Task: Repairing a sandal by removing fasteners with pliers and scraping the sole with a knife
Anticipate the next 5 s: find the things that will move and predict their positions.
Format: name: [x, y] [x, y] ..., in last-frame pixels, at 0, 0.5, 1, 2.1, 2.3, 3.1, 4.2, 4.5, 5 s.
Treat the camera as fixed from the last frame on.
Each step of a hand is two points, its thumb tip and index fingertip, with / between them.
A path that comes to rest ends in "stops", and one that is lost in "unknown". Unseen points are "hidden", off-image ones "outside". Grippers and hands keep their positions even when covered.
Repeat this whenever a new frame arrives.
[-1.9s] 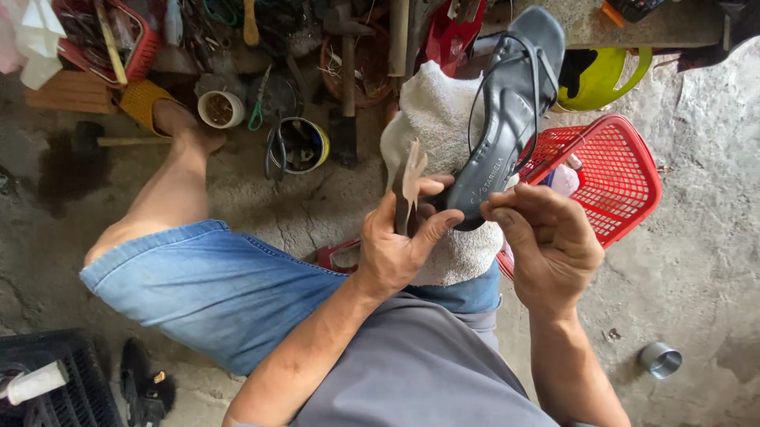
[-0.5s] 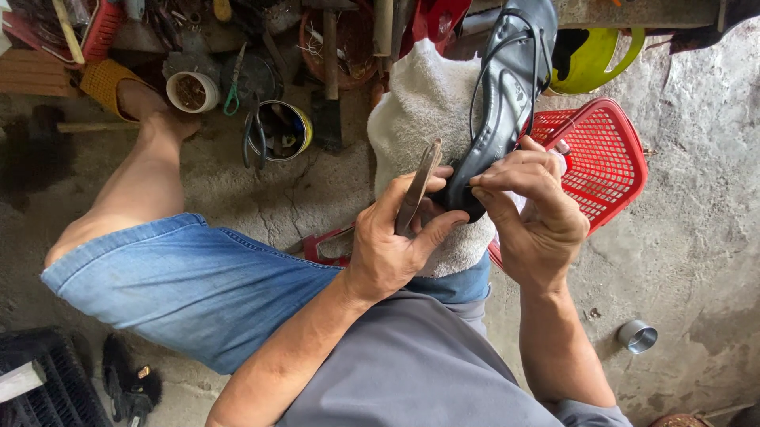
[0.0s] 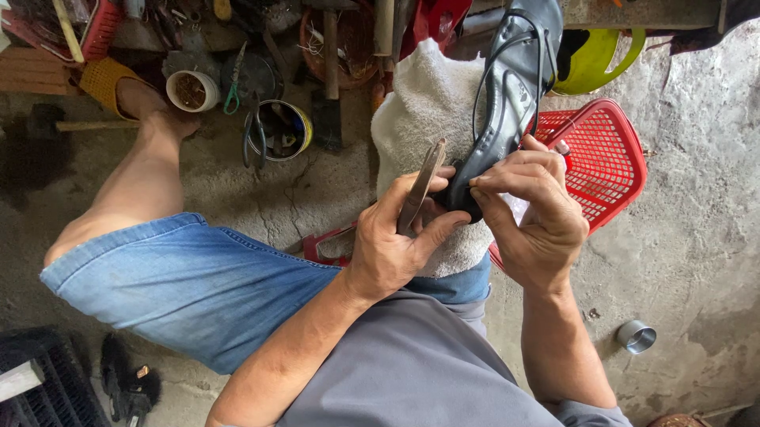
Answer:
black strappy heeled sandal: [508, 104] [512, 105] [526, 107] [559, 126] [557, 129] [533, 132] [497, 268] [485, 256] [479, 257]
metal pliers with red handle grip: [422, 187] [418, 190] [418, 214] [463, 199] [481, 228] [446, 155] [456, 221] [438, 223] [414, 203]
left hand: [467, 214]/[444, 186] [461, 217]/[440, 185] [394, 271]/[391, 217] [424, 257]/[444, 224] [440, 287]/[450, 248] [491, 219]/[433, 145] [424, 280]/[424, 227] [400, 290]/[410, 253] [384, 257]/[394, 226]
right hand: [467, 188]/[480, 184] [458, 191]/[489, 168] [462, 190]/[498, 155] [493, 187]/[522, 166] [498, 193]/[535, 168] [502, 204]/[597, 165] [486, 240]/[497, 190] [464, 229]/[477, 178] [467, 242]/[463, 200]

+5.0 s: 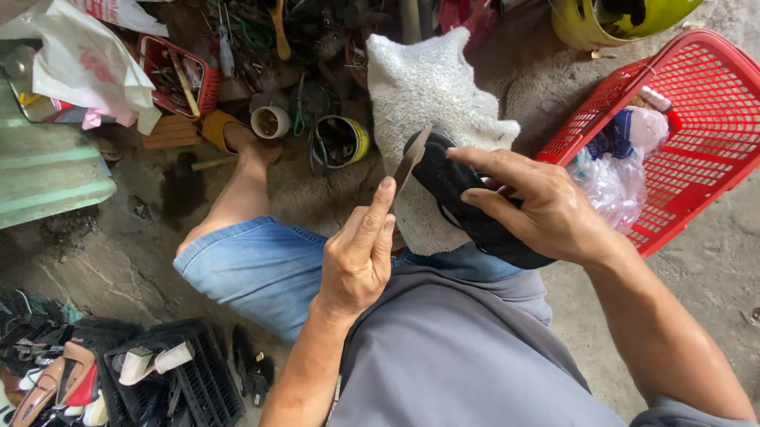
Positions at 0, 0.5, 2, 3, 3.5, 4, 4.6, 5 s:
black strappy heeled sandal: [481, 211] [474, 213] [463, 210] [463, 211] [455, 200] [458, 199] [462, 205] [472, 209]
metal pliers with red handle grip: [407, 166] [431, 168] [428, 158] [388, 186] [400, 146] [425, 145] [423, 150] [439, 171]
left hand: [390, 220]/[386, 188] [404, 234]/[403, 199] [396, 216]/[411, 185] [371, 249]/[348, 208] [372, 220]/[376, 178] [390, 210]/[401, 174] [388, 210]/[409, 174] [407, 238]/[408, 204]
right hand: [469, 198]/[454, 156] [453, 197]/[453, 144] [444, 193]/[444, 146] [443, 195]/[457, 134] [438, 177]/[436, 133] [440, 176]/[438, 136] [441, 176]/[438, 136] [445, 170]/[438, 169]

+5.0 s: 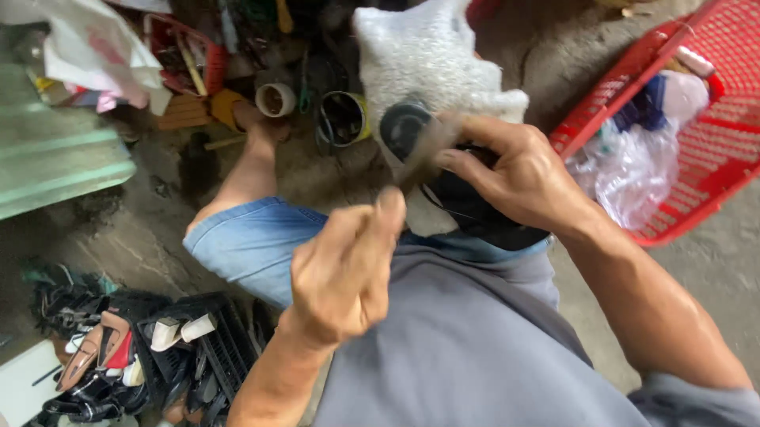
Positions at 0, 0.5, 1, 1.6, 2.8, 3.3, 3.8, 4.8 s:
black strappy heeled sandal: [468, 196] [466, 190] [470, 192] [471, 192] [457, 169] [476, 189] [476, 189] [475, 169]
metal pliers with red handle grip: [422, 160] [414, 137] [417, 134] [416, 132] [461, 225] [432, 125] [437, 163] [427, 227]
left hand: [389, 230]/[386, 196] [377, 195]/[394, 158] [376, 192]/[400, 156] [382, 191]/[404, 156] [376, 286]/[413, 265] [390, 194]/[411, 159] [384, 244]/[388, 213] [363, 269]/[385, 256]
right hand: [438, 154]/[432, 153] [442, 154]/[439, 116] [444, 155]/[438, 115] [444, 154]/[434, 117] [449, 157]/[447, 114] [453, 153]/[441, 118] [457, 151]/[451, 144] [458, 153]/[454, 117]

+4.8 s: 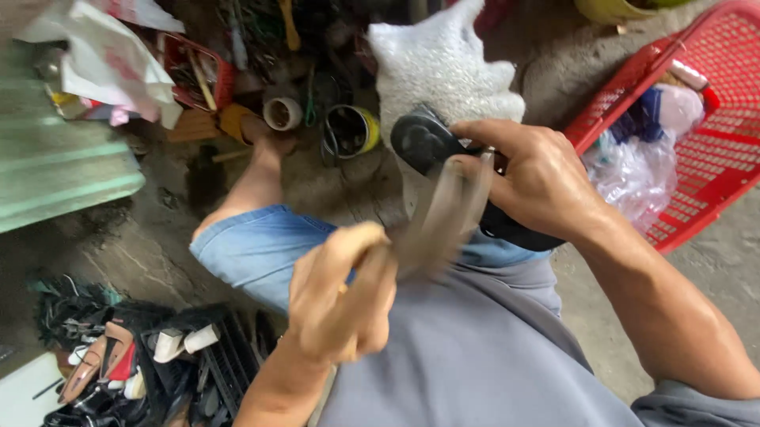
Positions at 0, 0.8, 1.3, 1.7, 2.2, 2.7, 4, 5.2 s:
black strappy heeled sandal: [475, 178] [411, 247] [401, 257] [397, 261] [384, 256] [380, 251] [391, 142] [329, 136]
metal pliers with red handle grip: [430, 231] [302, 193] [306, 205] [309, 201] [308, 205] [322, 209] [288, 237] [271, 196]
left hand: [369, 270]/[389, 259] [366, 254]/[339, 228] [360, 258]/[333, 235] [350, 254]/[332, 237] [350, 260]/[331, 234] [353, 261]/[335, 231] [336, 286]/[299, 244] [313, 254]/[312, 214]
right hand: [459, 163]/[455, 129] [424, 256]/[403, 215] [381, 233]/[368, 220] [370, 230]/[367, 232] [372, 231]/[365, 221] [370, 234]/[367, 216] [351, 256]/[332, 181] [349, 264]/[328, 204]

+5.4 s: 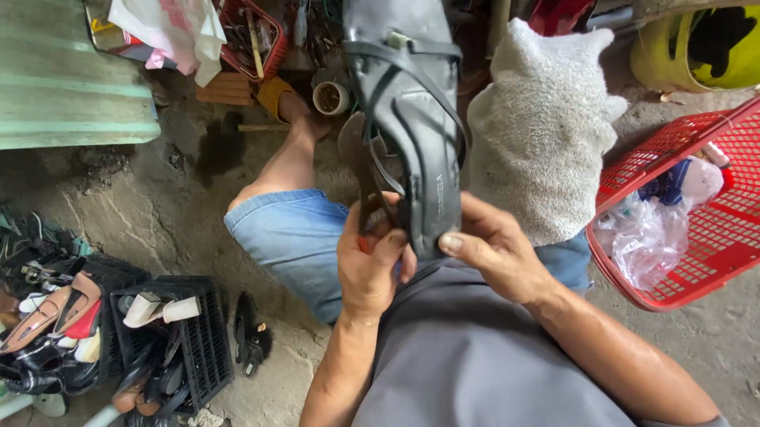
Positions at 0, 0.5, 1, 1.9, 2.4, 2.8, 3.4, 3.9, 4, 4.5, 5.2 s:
black strappy heeled sandal: [413, 119] [389, 118] [386, 130] [348, 212] [350, 209] [370, 161] [339, 154] [334, 161] [345, 156] [343, 159] [375, 150]
metal pliers with red handle grip: [368, 178] [366, 195] [354, 195] [252, 227] [249, 222] [288, 231] [326, 223] [322, 228] [322, 227] [320, 222] [331, 233]
left hand: [400, 233]/[393, 201] [420, 228]/[387, 194] [390, 216]/[384, 201] [330, 217]/[300, 207] [331, 207]/[310, 199] [338, 216]/[341, 218] [401, 235]/[373, 204] [401, 247]/[380, 219] [400, 248]/[377, 214] [394, 243]/[377, 214] [404, 242]/[377, 241]
right hand: [446, 236]/[425, 202] [441, 225]/[425, 182] [447, 215]/[430, 182] [434, 246]/[422, 207] [430, 244]/[420, 207] [430, 243]/[444, 191] [421, 251]/[418, 199] [427, 263]/[429, 201] [430, 263]/[433, 198] [421, 255]/[415, 206] [457, 224]/[421, 200]

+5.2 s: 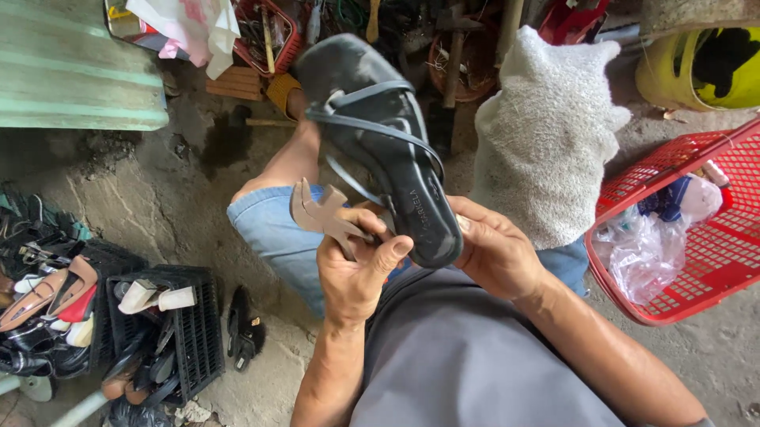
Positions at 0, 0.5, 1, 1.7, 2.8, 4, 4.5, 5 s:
black strappy heeled sandal: [382, 145] [379, 139] [406, 149] [468, 177] [455, 171] [304, 184] [246, 109] outside
metal pliers with red handle grip: [335, 223] [348, 236] [374, 235] [388, 288] [356, 230] [298, 222] [237, 179] [72, 32]
left hand: [406, 236]/[379, 234] [406, 236]/[383, 238] [426, 247]/[411, 238] [450, 300]/[422, 270] [394, 255]/[359, 191] [311, 214]/[314, 215] [266, 177]/[266, 176] outside
right hand: [459, 222]/[424, 197] [446, 230]/[428, 194] [461, 242]/[444, 203] [469, 286]/[450, 250] [431, 239]/[436, 222] [568, 184]/[641, 147] [597, 194]/[665, 161] [560, 189]/[619, 146]

